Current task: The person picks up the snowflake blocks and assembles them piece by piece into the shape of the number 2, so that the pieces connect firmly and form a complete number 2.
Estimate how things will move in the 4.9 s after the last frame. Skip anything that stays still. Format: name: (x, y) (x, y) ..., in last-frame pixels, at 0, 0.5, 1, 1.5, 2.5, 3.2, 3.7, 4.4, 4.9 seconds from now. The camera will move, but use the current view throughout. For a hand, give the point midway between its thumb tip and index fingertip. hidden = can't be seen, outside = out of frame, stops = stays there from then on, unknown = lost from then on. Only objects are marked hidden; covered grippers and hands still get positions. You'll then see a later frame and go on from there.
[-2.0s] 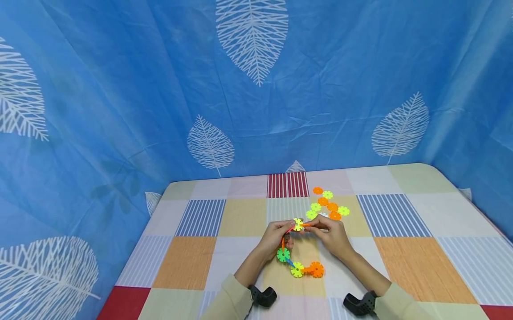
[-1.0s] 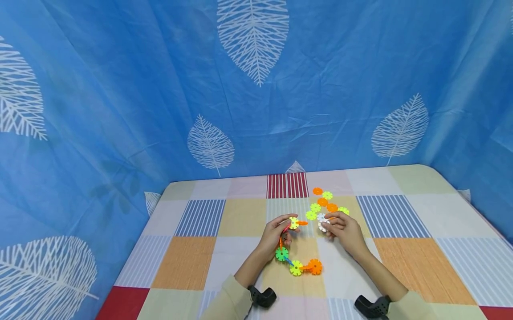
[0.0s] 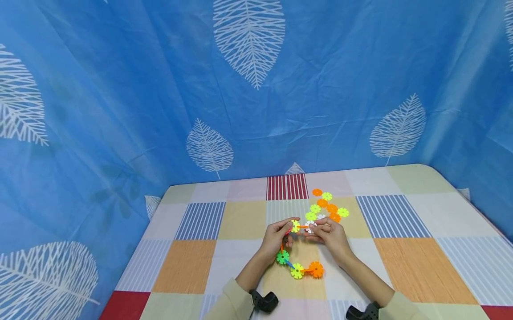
orange snowflake block: (304, 227) (297, 222) (296, 222) (296, 222) (296, 226) (295, 223) (294, 222) (295, 223) (297, 225)
neon yellow snowflake block: (310, 216) (310, 215) (313, 216) (315, 221) (313, 227) (312, 223) (311, 221) (312, 223) (313, 225)
neon yellow snowflake block: (343, 212) (343, 212) (343, 212) (343, 212) (343, 212) (341, 211) (330, 214) (322, 221) (321, 222)
right hand: (314, 226) (312, 215) (317, 217) (317, 223) (315, 231) (348, 211) (333, 213) (325, 220) (323, 222)

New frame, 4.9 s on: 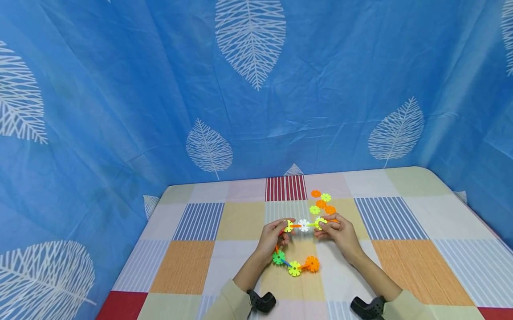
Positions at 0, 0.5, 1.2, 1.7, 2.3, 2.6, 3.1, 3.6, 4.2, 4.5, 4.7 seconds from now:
multicolored snowflake block chain: (279, 257) (280, 258) (275, 266) (275, 272) (274, 273) stops
white snowflake block: (304, 226) (304, 225) (294, 228) (291, 230) hidden hidden hidden hidden hidden hidden hidden
neon yellow snowflake block: (320, 223) (319, 224) (311, 229) stops
orange snowflake block: hidden hidden hidden hidden hidden hidden hidden (333, 220) (324, 221) stops
left hand: (292, 222) (293, 221) (307, 224) stops
right hand: (322, 223) (322, 222) (315, 229) (323, 221) (320, 225) (318, 230) (319, 226) (335, 221) (327, 219) stops

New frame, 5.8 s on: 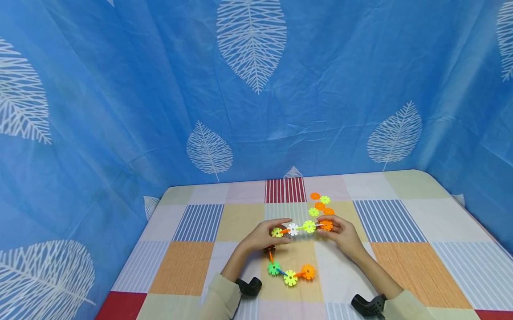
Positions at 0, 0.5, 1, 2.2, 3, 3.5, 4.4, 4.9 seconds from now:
multicolored snowflake block chain: (274, 268) (270, 265) (271, 247) (271, 197) (282, 207) (283, 213) stops
orange snowflake block: (285, 231) (289, 235) (296, 223) (304, 209) (306, 228) hidden hidden hidden
white snowflake block: (293, 229) (298, 237) (304, 227) (305, 217) (303, 236) (304, 239) (303, 243) (303, 238)
neon yellow snowflake block: (301, 228) (307, 240) hidden hidden hidden hidden hidden hidden
neon yellow snowflake block: (309, 227) (316, 242) (321, 234) (307, 234) (297, 252) (297, 254) (297, 258) (295, 251)
white snowflake block: (318, 225) hidden hidden (308, 245) (294, 262) (293, 262) (292, 266) (291, 259)
orange snowflake block: (326, 226) (334, 249) (336, 247) (309, 254) (291, 271) (290, 271) (289, 277) (287, 268)
left hand: (293, 230) (294, 237) (292, 224) (271, 202) (279, 211) (282, 219) (277, 229) (276, 227)
right hand: (321, 227) (311, 235) (314, 232) (310, 225) (305, 237) (305, 239) (302, 246) (301, 240)

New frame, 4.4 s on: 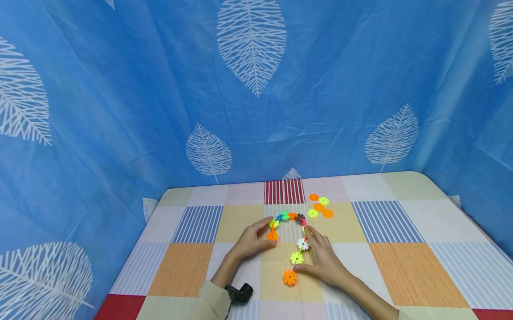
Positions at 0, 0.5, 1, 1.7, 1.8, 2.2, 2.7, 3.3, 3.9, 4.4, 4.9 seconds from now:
neon yellow snowflake block: (297, 259) (295, 252) stops
orange snowflake block: (289, 278) (287, 269) (288, 270) (288, 269) (288, 269) (287, 266) stops
orange snowflake block: (328, 213) (328, 213) (328, 213) (325, 215) (325, 215) (327, 220) (305, 251) (298, 258) (297, 258) stops
left hand: (277, 231) (276, 228) (268, 228) (293, 267) stops
right hand: (301, 247) (301, 241) (315, 233) (332, 217) (331, 216) (328, 219) (308, 254) (301, 261) (301, 261) (299, 265) (299, 264)

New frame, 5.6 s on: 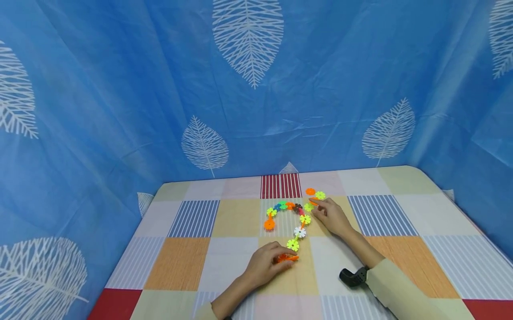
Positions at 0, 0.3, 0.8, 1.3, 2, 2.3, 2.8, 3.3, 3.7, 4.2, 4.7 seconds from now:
neon yellow snowflake block: (309, 207) (312, 211) (311, 242) (301, 252) (299, 252) (298, 253) (300, 256) (302, 256) (303, 256) (298, 252) (296, 251)
orange snowflake block: (313, 201) (313, 201) (313, 201) (313, 201) (313, 201) (313, 201) (313, 201) (313, 201) (314, 200) (314, 221) (311, 242)
right hand: (314, 206) (315, 212) (313, 240) (304, 249) (303, 251) (302, 251) (306, 255) (321, 215) (316, 201) (318, 220) (314, 243)

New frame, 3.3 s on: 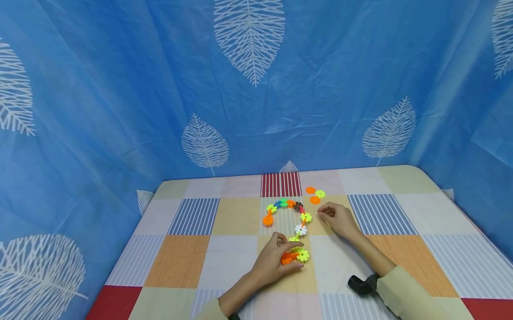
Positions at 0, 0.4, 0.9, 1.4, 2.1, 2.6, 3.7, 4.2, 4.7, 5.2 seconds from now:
multicolored snowflake block chain: (284, 204) (284, 203) (282, 202) (282, 203) (282, 202) (283, 203) (295, 202) (293, 201) (283, 203) (284, 201)
orange snowflake block: (315, 200) (315, 199) (314, 220) (312, 241) (307, 244) (306, 245) (312, 255) (313, 255) (311, 250) (309, 249)
left hand: (305, 257) (307, 257) (303, 253) (301, 252) (301, 250) (301, 251) (286, 257) (287, 259) (285, 257) (282, 256)
right hand: (321, 214) (316, 200) (318, 219) (314, 241) (309, 248) (307, 249) (314, 249) (310, 217) (303, 216) (311, 233)

